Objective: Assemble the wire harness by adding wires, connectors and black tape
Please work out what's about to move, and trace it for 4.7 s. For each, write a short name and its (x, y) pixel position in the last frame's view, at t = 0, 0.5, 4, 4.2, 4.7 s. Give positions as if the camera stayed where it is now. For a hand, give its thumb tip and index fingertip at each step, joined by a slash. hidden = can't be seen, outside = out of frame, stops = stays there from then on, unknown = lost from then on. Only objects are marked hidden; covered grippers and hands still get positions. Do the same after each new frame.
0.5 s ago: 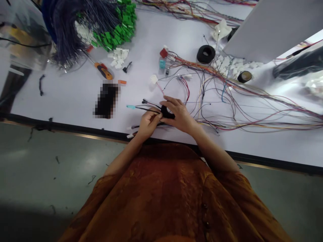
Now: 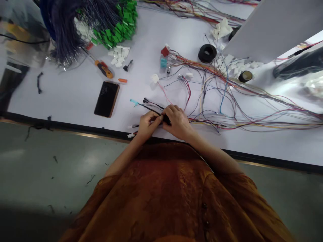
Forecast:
black tape roll with tan core: (166, 119) hidden (179, 94) stops
multicolored wire harness with black taped branches: (177, 121) (176, 122) (190, 125) stops
left hand: (162, 117)/(161, 119) (157, 114)/(155, 117) (189, 66)/(191, 61) (188, 64)/(189, 62) (222, 87)/(222, 90)

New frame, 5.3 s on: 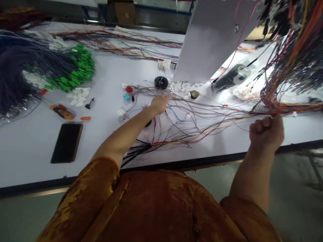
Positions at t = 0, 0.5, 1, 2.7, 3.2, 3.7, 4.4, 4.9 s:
orange wire with orange connector: (277, 111) (200, 137) (168, 116) (168, 146) (159, 166) (164, 148) (103, 160) (100, 157)
left hand: (164, 102)/(171, 97) (217, 126)/(215, 127) (139, 84)/(144, 89) (118, 170)/(122, 171) (127, 171)/(129, 176) (104, 171)/(112, 166) (93, 157)/(100, 158) (92, 154)/(100, 154)
right hand: (271, 113)/(265, 115) (192, 145)/(188, 146) (193, 136)/(192, 141) (211, 109)/(211, 115) (188, 121)/(188, 120) (197, 113)/(205, 117) (103, 145)/(103, 147) (103, 152)/(108, 154)

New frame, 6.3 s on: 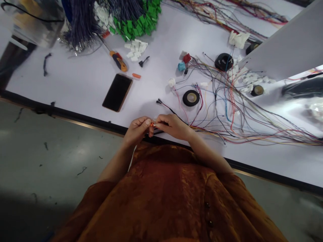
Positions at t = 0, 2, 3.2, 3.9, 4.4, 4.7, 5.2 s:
black tape roll with tan core: (191, 98) (191, 98) (180, 89) (155, 121) (163, 112) (168, 106) (171, 106)
orange wire with orange connector: (153, 124) (154, 117) (148, 114) (146, 110) (149, 111) (154, 119) (157, 115)
left hand: (151, 120)/(153, 125) (139, 153)/(137, 155) (141, 106)/(146, 109) (141, 105)/(147, 107) (143, 106)/(148, 108) (152, 112)/(153, 115) (153, 108)/(154, 111)
right hand: (155, 125)/(159, 129) (156, 118)/(156, 122) (181, 90)/(182, 79) (154, 127)/(152, 114) unknown

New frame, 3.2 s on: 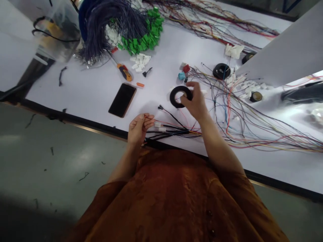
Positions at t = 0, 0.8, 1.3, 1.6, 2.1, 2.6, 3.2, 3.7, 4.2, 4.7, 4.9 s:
black tape roll with tan core: (180, 97) (156, 127) (165, 118) (170, 113) (173, 113) (181, 121) (183, 130) (178, 127) (185, 125) (182, 122) (181, 124)
orange wire with orange connector: (150, 120) (149, 116) (151, 117) (155, 124) (159, 120) (152, 117) (152, 112) (177, 153) (154, 119) (154, 113) (154, 112)
left hand: (144, 113)/(148, 115) (144, 111)/(149, 113) (145, 113)/(150, 114) (154, 118)/(155, 121) (154, 114)/(156, 117) (166, 115)/(168, 118) (164, 109)/(166, 114) (180, 144)/(180, 147) (177, 128)/(175, 127) (177, 124)/(174, 124) (178, 124)/(175, 125)
right hand: (181, 97)/(182, 87) (156, 132)/(154, 120) unknown

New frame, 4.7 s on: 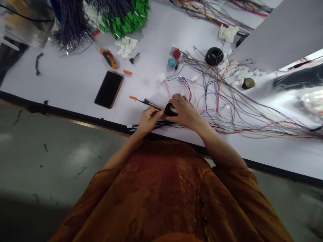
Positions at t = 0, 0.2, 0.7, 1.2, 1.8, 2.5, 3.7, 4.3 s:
black tape roll with tan core: (171, 110) (170, 112) (172, 113) (182, 90) (185, 95) stops
multicolored wire harness with black taped branches: (184, 123) (184, 123) (185, 122) (182, 116) (180, 119) (181, 115) stops
orange wire with orange connector: (140, 101) (141, 100) (143, 97) (138, 97) (137, 127) (143, 90) (139, 87) (140, 88)
left hand: (165, 111)/(163, 113) (165, 111)/(164, 113) (168, 111)/(164, 114) (158, 102)/(159, 105) (146, 125)/(150, 125) (147, 89)/(151, 92) (149, 89)/(151, 91) (150, 89)/(153, 90)
right hand: (166, 117)/(167, 103) (166, 117)/(163, 109) (167, 114)/(168, 115) (168, 92)/(170, 88) (155, 119)/(156, 120) (155, 102)/(158, 104) (154, 96)/(156, 102) (154, 97)/(156, 102)

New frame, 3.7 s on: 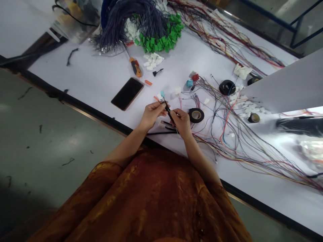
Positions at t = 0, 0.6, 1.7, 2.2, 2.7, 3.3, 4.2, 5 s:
black tape roll with tan core: (196, 115) (196, 115) (196, 115) (196, 115) (196, 115) (196, 115) (196, 115) (180, 116)
orange wire with orange connector: (158, 100) (159, 101) (158, 100) (158, 100) (156, 101) (151, 109) stops
left hand: (167, 104)/(167, 105) (168, 104)/(169, 105) (167, 103)/(169, 104) (167, 103)/(168, 104) (166, 103)/(166, 106) (168, 119)/(170, 114) (170, 122)/(168, 120) (168, 119)/(166, 118)
right hand: (170, 111)/(169, 116) (169, 112)/(169, 116) (171, 112)/(170, 116) (170, 111)/(169, 115) (169, 114)/(167, 117) (168, 121)/(168, 127) (172, 125)/(169, 129) (183, 111)/(181, 110)

